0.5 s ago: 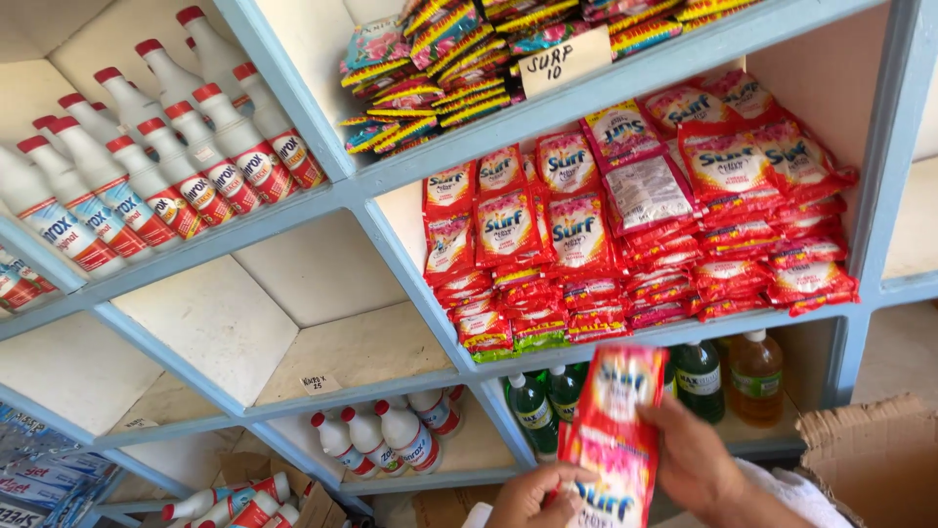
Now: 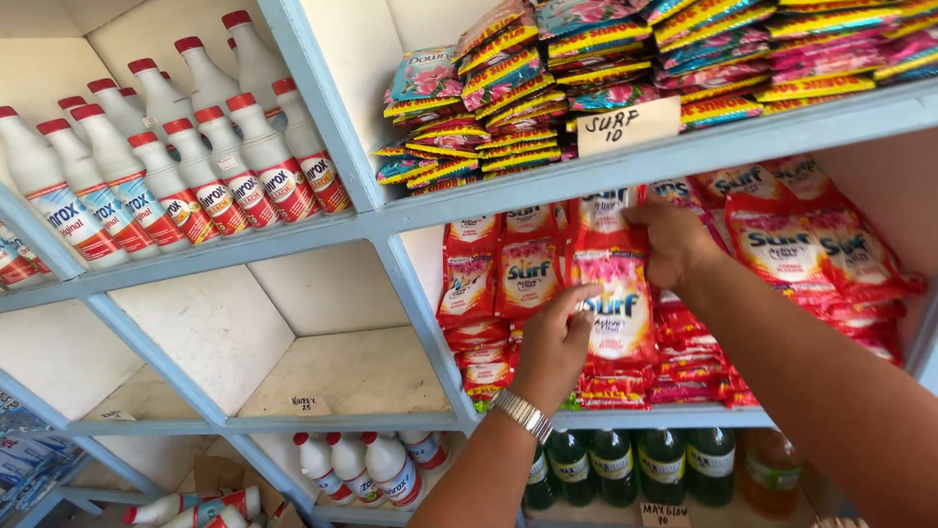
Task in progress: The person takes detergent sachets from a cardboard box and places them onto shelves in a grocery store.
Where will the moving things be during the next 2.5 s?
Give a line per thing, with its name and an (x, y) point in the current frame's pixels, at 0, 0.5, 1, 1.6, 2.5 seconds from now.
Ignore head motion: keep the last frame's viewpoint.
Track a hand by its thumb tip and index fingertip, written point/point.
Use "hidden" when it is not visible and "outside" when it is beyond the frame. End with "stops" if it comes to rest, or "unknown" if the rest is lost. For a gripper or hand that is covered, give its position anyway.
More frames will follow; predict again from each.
red Surf detergent sachet strip: (610, 270) (586, 248) (575, 258) (546, 243) (546, 243)
left hand: (591, 319)/(600, 290) (583, 290)/(580, 269) (572, 302)/(574, 277) (526, 439)/(531, 426) (557, 494)/(563, 489)
right hand: (623, 211)/(611, 198) (604, 187)/(600, 177) (555, 226)/(559, 205) (575, 232)/(572, 209) (560, 287)/(555, 245)

